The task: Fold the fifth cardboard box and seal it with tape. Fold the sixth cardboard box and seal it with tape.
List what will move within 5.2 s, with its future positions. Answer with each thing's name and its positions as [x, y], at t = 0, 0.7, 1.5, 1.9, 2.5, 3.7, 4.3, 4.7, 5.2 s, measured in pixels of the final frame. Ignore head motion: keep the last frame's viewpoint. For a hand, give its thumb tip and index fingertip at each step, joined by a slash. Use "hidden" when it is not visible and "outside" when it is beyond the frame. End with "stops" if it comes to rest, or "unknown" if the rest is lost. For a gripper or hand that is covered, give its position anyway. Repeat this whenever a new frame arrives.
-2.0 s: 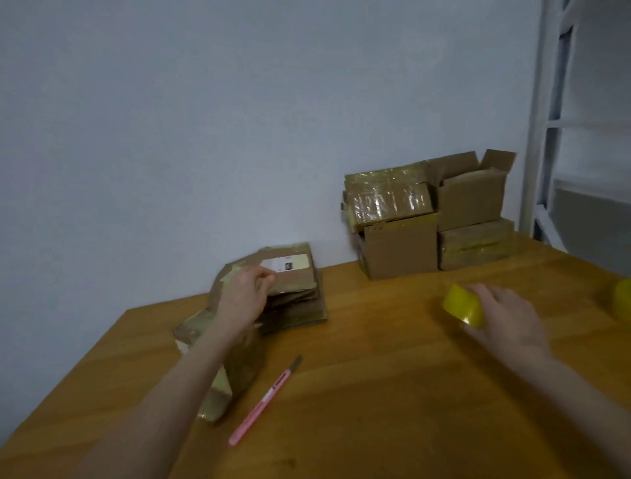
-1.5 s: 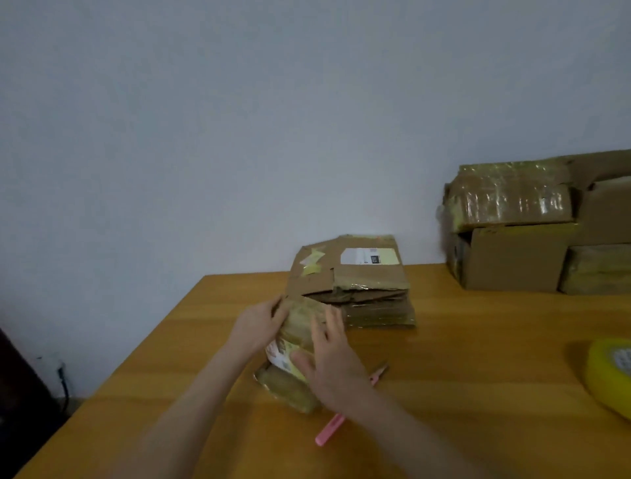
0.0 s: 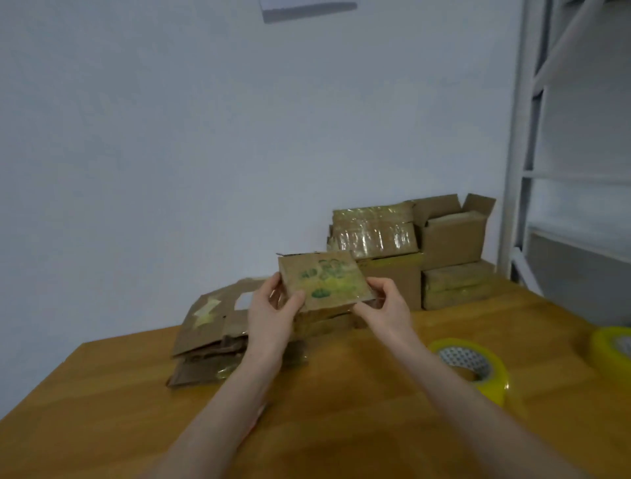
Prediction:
small taped cardboard box with green print: [325, 289] [412, 300] stops
cardboard box with white label: [225, 314] [225, 314] [235, 308] [224, 310] [233, 356] [176, 413] [198, 414] [206, 420] [227, 437]
pink utility knife: hidden hidden [225, 460] [141, 450] [88, 472] stops
left hand: [302, 293]/[278, 268] [387, 315]/[382, 295] [246, 436]/[240, 419] [161, 423]/[153, 415] [188, 359]/[152, 330] [142, 383]/[120, 310] [179, 380]/[181, 353] [188, 381]/[191, 360] [210, 373]/[216, 364]
right hand: [351, 304]/[363, 280] [404, 322]/[404, 303] [277, 310]/[291, 312] [275, 315]/[281, 311] [297, 393]/[306, 350] [233, 377]/[244, 384] [211, 419]/[210, 360] [218, 414]/[238, 346] [235, 433]/[253, 358]

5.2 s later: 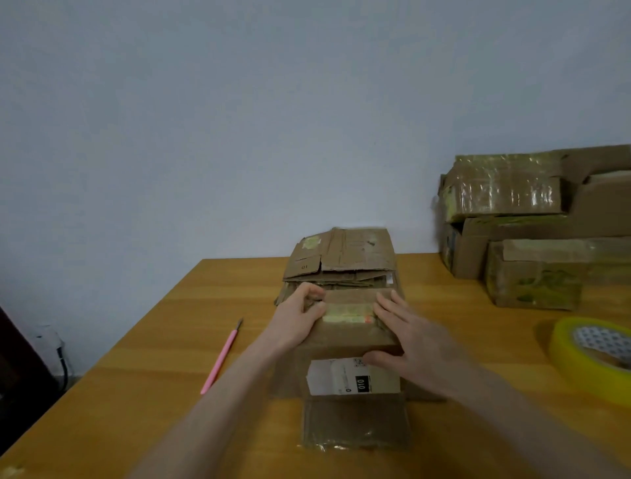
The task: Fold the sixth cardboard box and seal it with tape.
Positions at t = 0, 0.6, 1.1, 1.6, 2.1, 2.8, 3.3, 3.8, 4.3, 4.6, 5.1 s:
yellow tape roll: [595, 356] [595, 356] [595, 356] [587, 346] [472, 338] [449, 278] [391, 282] [368, 279] [361, 286] [361, 287] [374, 282]
cardboard box with white label: [350, 356] [354, 364] [356, 365] [357, 364] [360, 366] [357, 362] [350, 360] [350, 360] [350, 360] [346, 361] [350, 359]
left hand: [325, 300]/[328, 293] [371, 341]/[354, 294] [366, 308]/[364, 302] [384, 311]/[371, 302] [393, 319]/[367, 301] [384, 326]/[368, 297] [337, 264]/[339, 282] [280, 278]/[279, 299] [286, 312]/[285, 332] [289, 309]/[283, 289] [341, 348]/[321, 289]
right hand: [361, 354]/[367, 293] [354, 350]/[368, 297] [369, 345]/[370, 296] [582, 380]/[583, 337] [507, 317]/[502, 297] [481, 235]/[467, 258] [361, 228]/[377, 254] [354, 266]/[360, 246] [323, 267]/[329, 241] [323, 269]/[328, 239] [369, 265]/[364, 248]

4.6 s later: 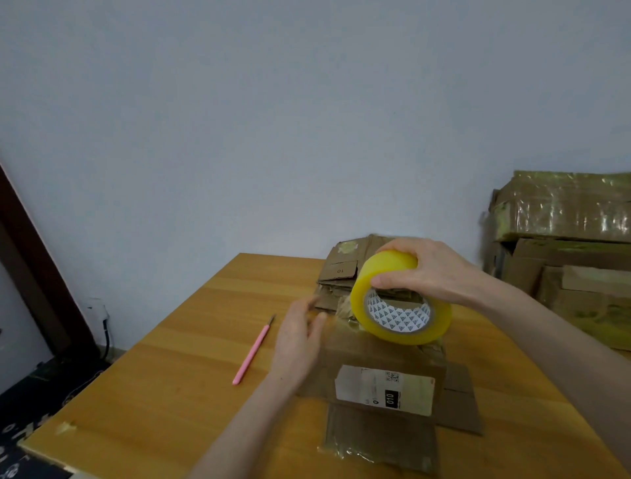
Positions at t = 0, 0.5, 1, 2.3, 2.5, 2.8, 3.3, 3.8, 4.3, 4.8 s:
yellow tape roll: [399, 298] [418, 293] [506, 329] [503, 367] [491, 360] [501, 358] [535, 396] [464, 370] stops
cardboard box with white label: [383, 373] [387, 372] [392, 369] [380, 351] [376, 353] [377, 353] [378, 354] [369, 349] [361, 341] [361, 341]
pink utility knife: [252, 352] [252, 352] [252, 352] [252, 352] [252, 352] [252, 352] [252, 352] [252, 352] [258, 342] [334, 284]
left hand: [326, 312]/[321, 291] [377, 359]/[359, 295] [376, 359]/[360, 301] [465, 373]/[460, 307] [444, 369]/[442, 305] [436, 369]/[441, 306] [431, 367]/[436, 311] [376, 343]/[368, 312] [256, 345]/[247, 344] [325, 293]/[329, 305]
right hand: [368, 277]/[373, 246] [417, 278]/[410, 260] [479, 296]/[473, 281] [486, 358]/[491, 318] [499, 378]/[495, 344] [501, 367]/[508, 335] [519, 391]/[525, 352] [452, 361]/[471, 328] [448, 363]/[463, 334] [449, 366]/[467, 334]

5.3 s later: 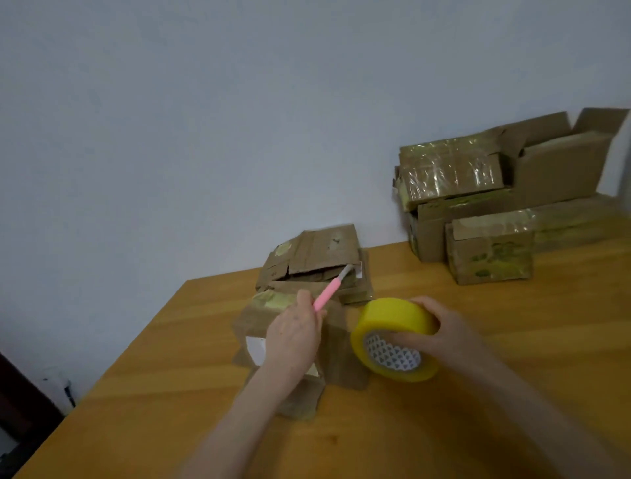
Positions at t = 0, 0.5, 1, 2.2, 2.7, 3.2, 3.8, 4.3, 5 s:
yellow tape roll: [396, 339] [413, 345] [405, 343] [401, 345] [400, 346] [403, 345] [401, 344] [427, 333] [455, 317]
cardboard box with white label: [291, 341] [291, 341] [291, 341] [291, 341] [291, 341] [291, 341] [288, 331] stops
pink utility knife: [325, 295] [324, 293] [313, 285] [311, 331] [311, 334] [303, 370] [244, 404] stops
left hand: [324, 303]/[313, 301] [320, 303]/[311, 303] [314, 300]/[308, 298] [326, 318]/[323, 309] [323, 321]/[313, 319] [318, 352]/[320, 344] [285, 344]/[294, 329] [327, 308]/[337, 277] [403, 282]/[404, 292]
right hand: [388, 338]/[396, 305] [402, 343]/[406, 304] [394, 343]/[401, 312] [392, 350]/[396, 315] [390, 349]/[395, 317] [393, 344]/[402, 317] [391, 343]/[399, 314] [427, 344]/[435, 306] [466, 322]/[463, 288]

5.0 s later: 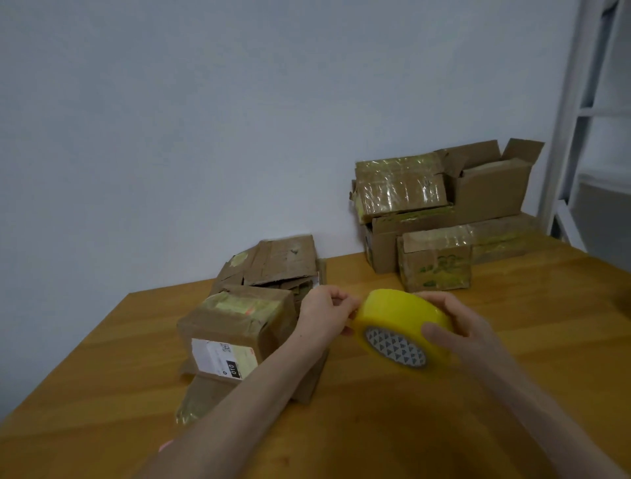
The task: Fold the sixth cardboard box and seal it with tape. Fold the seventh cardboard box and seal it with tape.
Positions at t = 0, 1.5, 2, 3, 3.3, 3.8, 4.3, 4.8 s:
yellow tape roll: [402, 330] [444, 316] [469, 327] stops
cardboard box with white label: [237, 341] [237, 341] [242, 343] [309, 326] [337, 243] [506, 188] [533, 241] [520, 245]
left hand: [357, 294]/[357, 304] [260, 257]/[262, 263] [209, 299]/[214, 295] [277, 299]/[272, 295] [305, 221]/[283, 214] [482, 207]/[466, 180] [505, 260]/[501, 249] [462, 257]/[462, 234]
right hand: [411, 335]/[410, 301] [422, 313]/[436, 303] [290, 324]/[299, 314] [334, 288]/[339, 302] [372, 224]/[385, 222] [562, 201]/[597, 190] [548, 268]/[552, 262] [497, 260]/[502, 247]

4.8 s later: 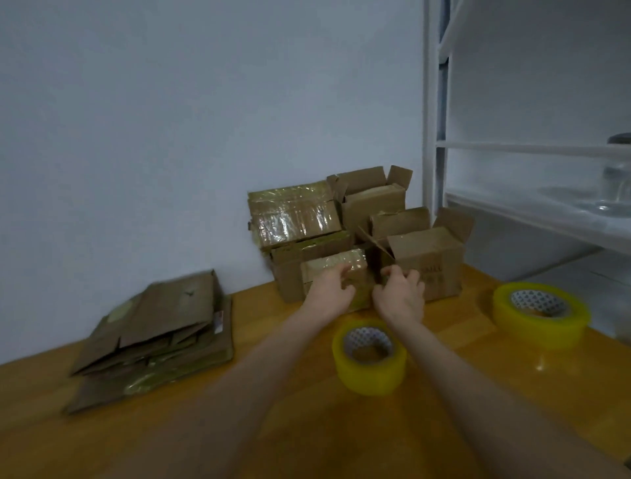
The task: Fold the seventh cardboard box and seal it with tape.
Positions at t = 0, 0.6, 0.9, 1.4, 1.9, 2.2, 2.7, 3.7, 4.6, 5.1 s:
cardboard box with a small tear: [150, 318] [150, 318] [150, 318] [150, 318] [151, 304] [122, 274] [133, 371] [107, 433] [142, 436] [139, 435]
left hand: [350, 285]/[349, 261] outside/[134, 472] outside outside [80, 323]/[68, 332] [51, 308]/[36, 312] [39, 395]/[16, 351] outside [52, 404]/[93, 378] [109, 419]/[128, 350]
right hand: [382, 283]/[386, 269] [177, 374]/[177, 356] [168, 381]/[168, 365] [149, 371]/[159, 350] [187, 294]/[195, 295] [188, 288]/[188, 278] [163, 366]/[178, 328] [125, 396]/[180, 309] [115, 426]/[132, 368] [130, 417]/[146, 350]

